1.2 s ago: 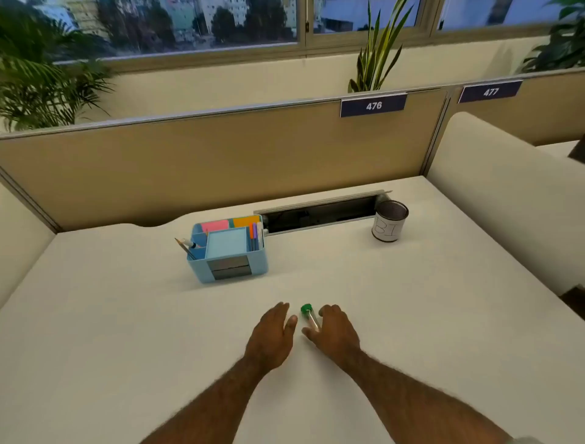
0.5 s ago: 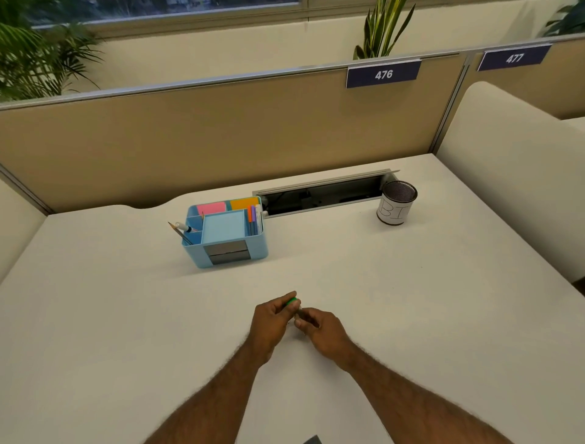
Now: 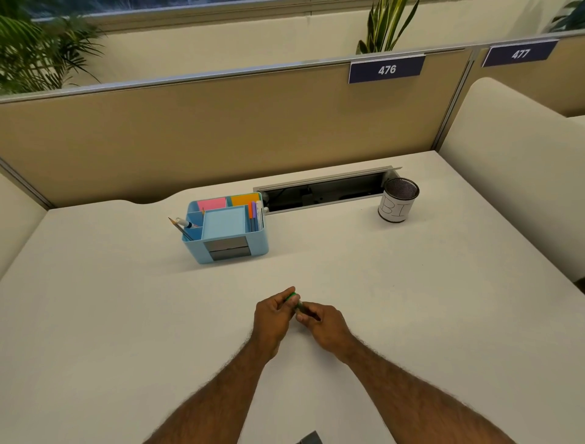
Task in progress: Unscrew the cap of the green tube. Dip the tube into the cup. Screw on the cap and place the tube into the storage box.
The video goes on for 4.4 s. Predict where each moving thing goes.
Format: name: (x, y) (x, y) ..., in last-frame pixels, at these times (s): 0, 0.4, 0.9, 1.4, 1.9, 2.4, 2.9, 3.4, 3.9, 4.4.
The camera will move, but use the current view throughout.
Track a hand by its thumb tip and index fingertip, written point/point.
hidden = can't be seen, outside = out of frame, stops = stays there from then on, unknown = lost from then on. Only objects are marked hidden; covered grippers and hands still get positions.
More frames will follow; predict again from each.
clear plastic tube: (306, 310) (306, 310) (314, 297) (357, 234) (419, 184) (415, 181) (414, 184) (417, 177) (373, 208) (310, 288)
green screw cap: (292, 297) (292, 294) (287, 283) (280, 278) (278, 275) (280, 277) (281, 276) (281, 277) (284, 277) (287, 281)
left hand: (297, 299)/(293, 290) (300, 297)/(293, 287) (285, 275)/(284, 277) (278, 269)/(280, 275) (276, 268)/(282, 275) (278, 269)/(283, 274) (279, 269)/(283, 274) (280, 270)/(284, 274) (281, 270)/(285, 272) (284, 273)/(287, 273)
right hand: (297, 314)/(295, 310) (297, 313)/(295, 301) (310, 301)/(307, 289) (352, 241)/(355, 225) (422, 191)/(437, 174) (421, 186)/(425, 155) (418, 189)/(417, 178) (420, 184)/(426, 167) (370, 213)/(373, 206) (311, 293)/(312, 282)

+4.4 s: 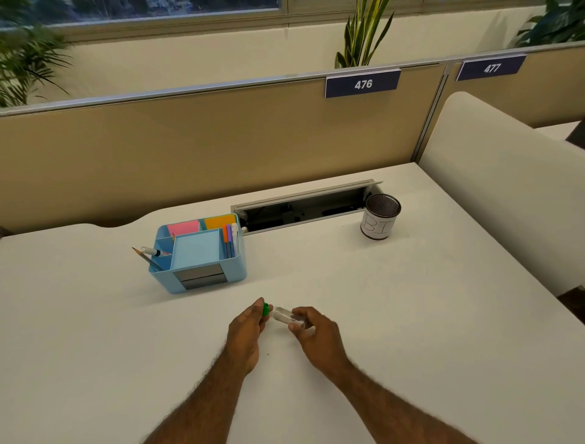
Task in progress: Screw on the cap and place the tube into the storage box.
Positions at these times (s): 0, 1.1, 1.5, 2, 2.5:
clear plastic tube: (290, 319) (281, 326) (270, 316) (227, 247) (200, 250)
green screw cap: (266, 309) (268, 317) (262, 306) (211, 244) (184, 253)
left hand: (262, 303)/(266, 302) (265, 316)/(268, 307) (255, 304)/(253, 300) (195, 286)/(174, 263) (193, 287)/(173, 264)
right hand: (291, 325)/(292, 312) (275, 329)/(275, 325) (266, 321)/(270, 319) (222, 251)/(227, 239) (202, 251)/(201, 237)

